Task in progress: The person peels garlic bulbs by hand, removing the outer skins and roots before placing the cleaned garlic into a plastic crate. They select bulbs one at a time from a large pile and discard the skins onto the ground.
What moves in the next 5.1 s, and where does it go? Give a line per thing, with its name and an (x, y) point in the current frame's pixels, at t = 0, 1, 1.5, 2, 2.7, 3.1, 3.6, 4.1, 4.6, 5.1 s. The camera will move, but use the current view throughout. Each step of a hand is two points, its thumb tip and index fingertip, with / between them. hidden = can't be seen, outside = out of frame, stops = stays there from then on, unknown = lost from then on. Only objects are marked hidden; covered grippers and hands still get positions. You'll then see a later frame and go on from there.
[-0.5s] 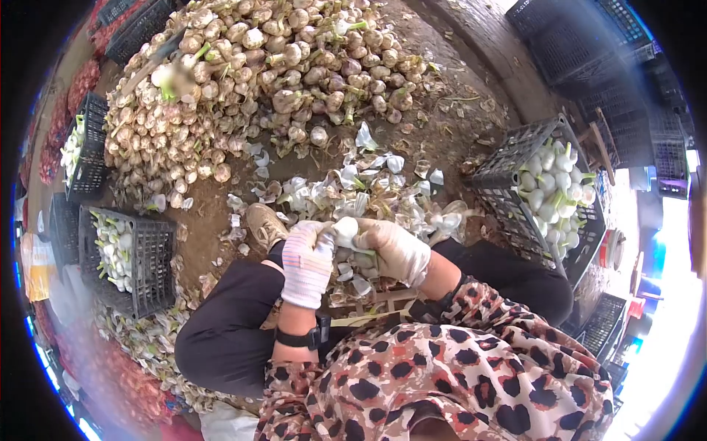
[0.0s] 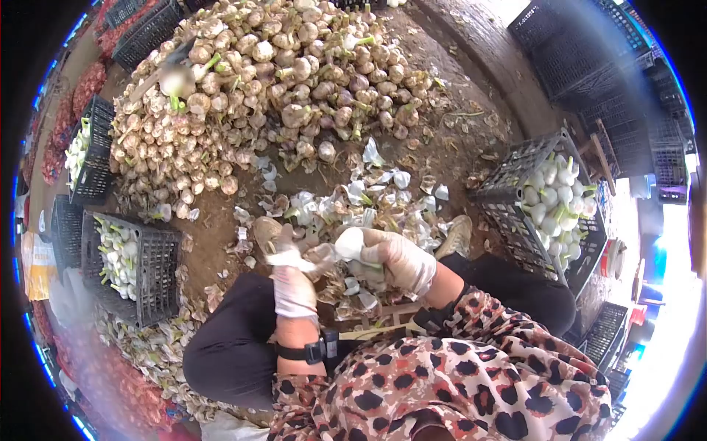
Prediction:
garlic bulb with green stem: (326, 150) (304, 210) (349, 251) (358, 275) (379, 286) (384, 284) (391, 283) (389, 265) (385, 265) (390, 261)
left hand: (281, 236)/(298, 229) (322, 223)/(293, 195) (347, 267)/(339, 226) (359, 280)/(355, 243) (387, 296)/(360, 245) (390, 298)/(368, 246) (396, 302)/(372, 244) (376, 279)/(369, 272) (350, 264)/(357, 263) (380, 269)/(367, 252)
right hand: (357, 258)/(332, 240) (317, 206)/(302, 197) (355, 247)/(340, 244) (376, 257)/(363, 246) (377, 233)/(374, 214) (398, 266)/(383, 255) (410, 261)/(389, 229) (392, 279)/(382, 248) (394, 273)/(376, 242) (397, 275)/(388, 236)

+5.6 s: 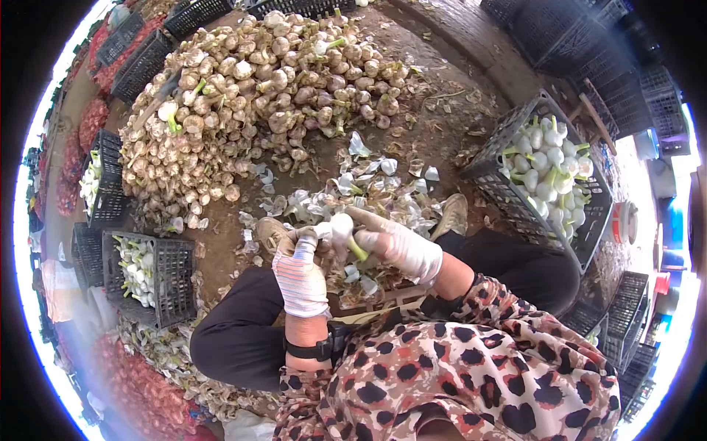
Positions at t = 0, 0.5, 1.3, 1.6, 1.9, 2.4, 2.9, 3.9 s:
garlic bulb with green stem: (341, 228) (345, 219) (359, 238) hidden hidden hidden hidden hidden
garlic bulb with long pale stalk: hidden hidden hidden hidden (333, 120) (308, 171) (338, 215) (353, 242)
left hand: (306, 231)/(312, 231) (328, 231)/(314, 217) (322, 226)/(328, 226) (311, 219)/(324, 225) (327, 228)/(334, 226) (305, 199)/(294, 190) (342, 231)/(324, 198) (343, 259)/(346, 211)
right hand: (357, 237)/(343, 211) (359, 238)/(344, 212) (382, 241)/(362, 242) (486, 124)/(466, 91) (340, 126)/(332, 115) (312, 164)/(307, 161) (338, 213)/(334, 207) (381, 211)/(379, 208)

